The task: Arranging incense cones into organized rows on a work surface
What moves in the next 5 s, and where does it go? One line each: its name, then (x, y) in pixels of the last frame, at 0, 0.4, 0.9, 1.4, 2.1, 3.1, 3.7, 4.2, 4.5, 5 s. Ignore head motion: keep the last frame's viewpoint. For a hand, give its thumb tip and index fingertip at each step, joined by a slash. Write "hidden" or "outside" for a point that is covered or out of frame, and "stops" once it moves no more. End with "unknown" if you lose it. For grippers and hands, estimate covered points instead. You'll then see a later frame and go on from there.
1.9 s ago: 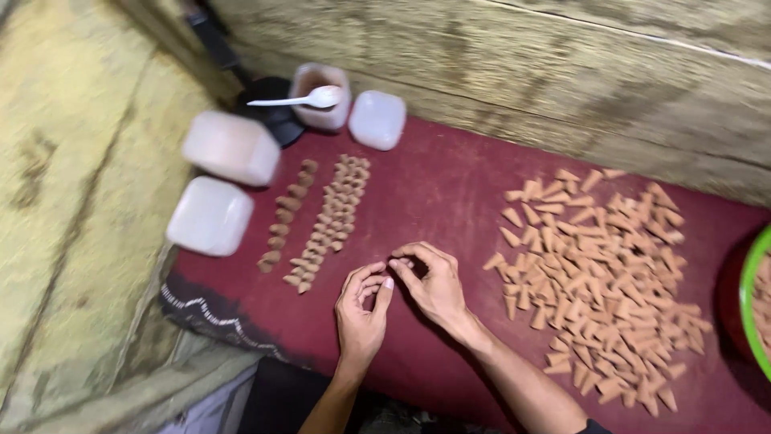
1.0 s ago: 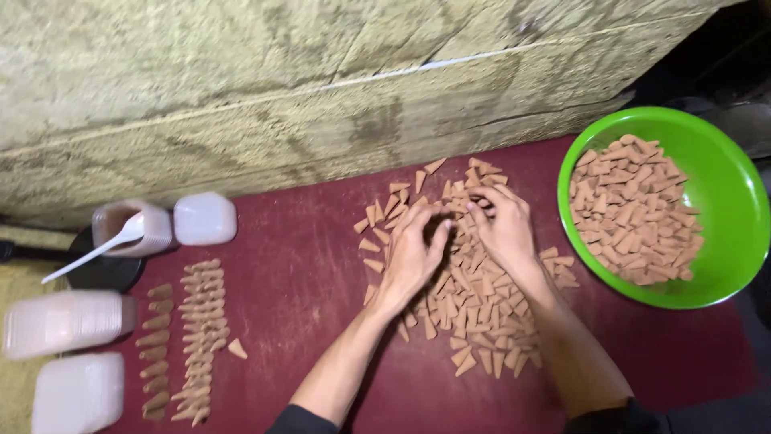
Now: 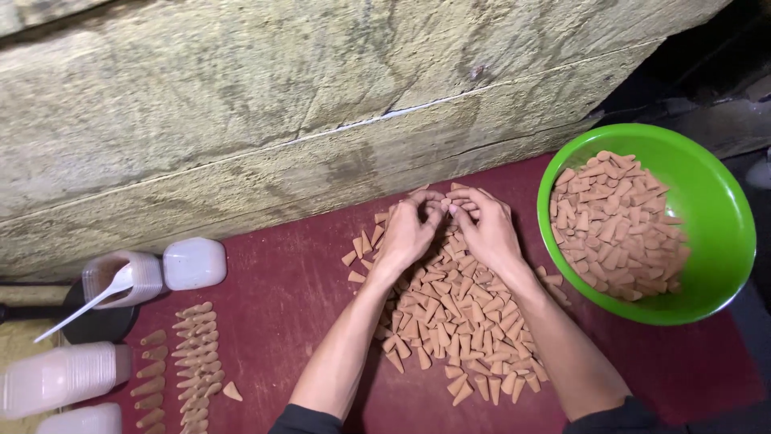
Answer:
small tan incense cone: (231, 391) (231, 391) (231, 391) (231, 391) (231, 391) (204, 411) (200, 404) (207, 400) (204, 402) (199, 406)
small tan incense cone: (446, 204) (411, 282) (303, 384) (250, 392) hidden hidden hidden hidden hidden hidden
left hand: (447, 213)/(448, 207) (406, 282)/(405, 269) (301, 384)/(307, 370) (249, 418)/(239, 399) (221, 433)/(196, 414) outside/(190, 422) outside/(192, 418) stops
right hand: (456, 212)/(448, 200) (419, 289)/(411, 274) (308, 389)/(305, 378) (257, 394)/(257, 383) (233, 404)/(235, 386) (215, 416)/(208, 405) (221, 405)/(209, 405) (224, 400)/(221, 396) (223, 400)/(222, 395) (225, 405)/(215, 401)

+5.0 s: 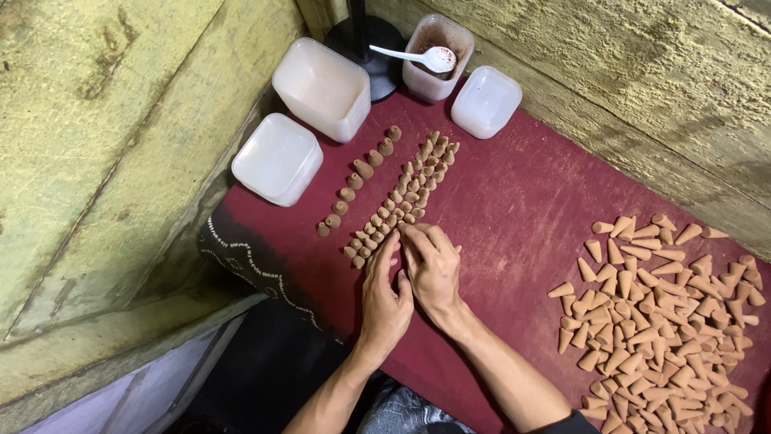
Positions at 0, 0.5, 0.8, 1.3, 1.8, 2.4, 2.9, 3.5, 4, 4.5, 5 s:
small tan incense cone: hidden hidden hidden (459, 244) (459, 244) (460, 237) (410, 245) (397, 235) stops
left hand: (399, 275)/(394, 232) (395, 273)/(391, 232) (396, 272)/(394, 231) (396, 274)/(392, 233) (397, 272)/(393, 233) (399, 270)/(394, 234) (388, 283)/(388, 260) (355, 282)/(353, 272) (361, 277)/(352, 264) (359, 282)/(346, 275) (469, 302)/(468, 295)
right hand: (404, 240)/(402, 231) (400, 239)/(407, 234) (403, 239)/(405, 233) (403, 237)/(405, 230) (402, 235)/(410, 232) (448, 242)/(469, 226) (403, 252)/(410, 239) (395, 244)/(402, 234) (394, 242)/(402, 231) (401, 250)/(413, 237) (509, 300)/(518, 298)

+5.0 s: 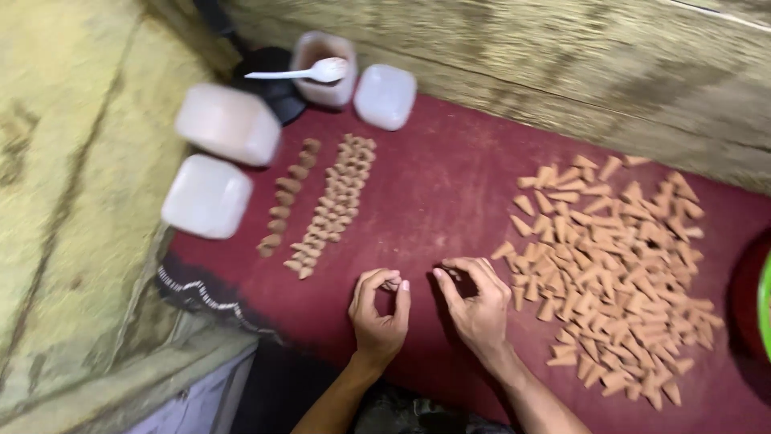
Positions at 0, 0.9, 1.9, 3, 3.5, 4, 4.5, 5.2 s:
small tan incense cone: hidden hidden hidden (595, 285) (448, 269) (343, 257) (330, 251) (330, 250)
left hand: (399, 281)/(395, 275) (669, 332)/(686, 290) (634, 306)/(627, 294) (610, 293)/(618, 281) (441, 282)/(443, 275) (339, 276)/(333, 257) (329, 289)/(319, 256) (330, 284)/(328, 262)
right hand: (436, 270)/(443, 266) (680, 305)/(688, 292) (657, 291)/(644, 285) (595, 294)/(606, 275) (445, 280)/(457, 258) (341, 262)/(340, 253) (329, 256)/(330, 245) (330, 257)/(334, 245)

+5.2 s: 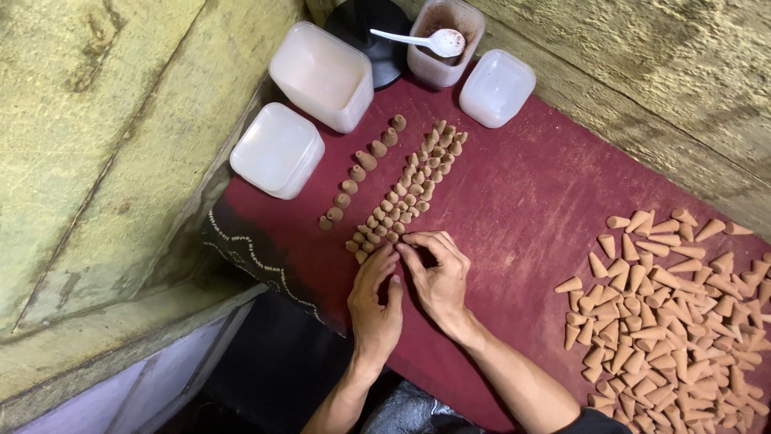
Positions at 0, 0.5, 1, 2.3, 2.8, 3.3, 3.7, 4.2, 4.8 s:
small tan incense cone: hidden hidden hidden (725, 380) (571, 339) (468, 296) (404, 263) (387, 248) (385, 244)
left hand: (392, 276)/(395, 253) (480, 298)/(484, 289) (716, 367)/(723, 364) (741, 391)/(743, 380) (579, 351)/(585, 342) (458, 299)/(461, 288) (387, 284)/(394, 260) (389, 285)/(383, 257) (392, 284)/(384, 256)
right hand: (399, 247)/(406, 237) (526, 304)/(529, 303) (744, 381)/(751, 377) (745, 395)/(753, 386) (573, 348)/(582, 332) (464, 307)/(473, 287) (404, 271)/(405, 259) (388, 257)/(392, 244) (386, 254)/(390, 242)

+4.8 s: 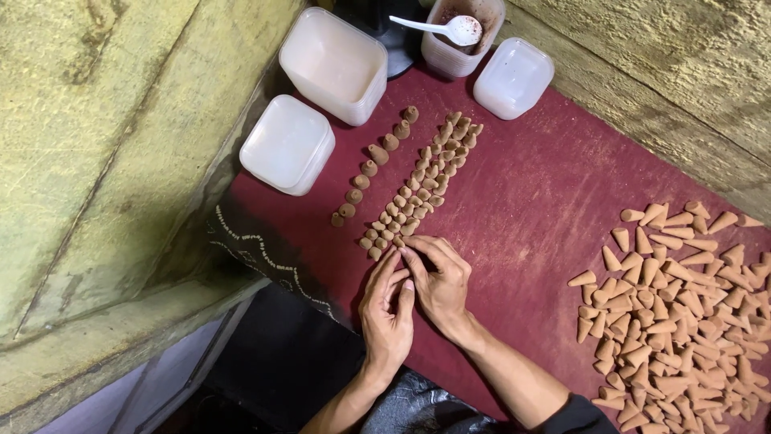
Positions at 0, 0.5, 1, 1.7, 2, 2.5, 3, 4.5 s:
left hand: (408, 282)/(398, 253) (409, 283)/(397, 255) (409, 283)/(399, 254) (407, 281)/(402, 252) (408, 282)/(400, 253) (408, 282)/(402, 263) (509, 302)/(513, 299) (706, 398)/(701, 376)
right hand: (401, 251)/(404, 239) (404, 251)/(410, 242) (411, 246)/(420, 227) (415, 245)/(418, 234) (414, 244)/(416, 234) (417, 247)/(421, 236) (521, 290)/(527, 284) (708, 363)/(692, 345)

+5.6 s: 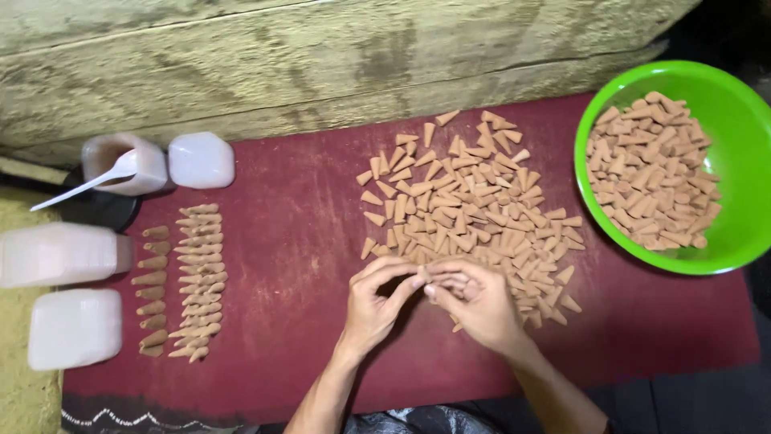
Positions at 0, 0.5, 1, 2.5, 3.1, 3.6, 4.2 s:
small tan incense cone: (423, 275) (294, 330) (190, 360) (184, 353) (176, 344) hidden hidden
left hand: (420, 278)/(422, 269) (302, 332)/(299, 327) (216, 378)/(205, 357) (222, 367)/(201, 352) (239, 331)/(239, 322) (419, 271)/(420, 262) (513, 215)/(511, 198)
right hand: (430, 289)/(429, 265) (313, 334)/(311, 326) (210, 358)/(207, 349) (212, 342)/(219, 338) (267, 326)/(270, 327) (446, 272)/(453, 268) (526, 219)/(525, 217)

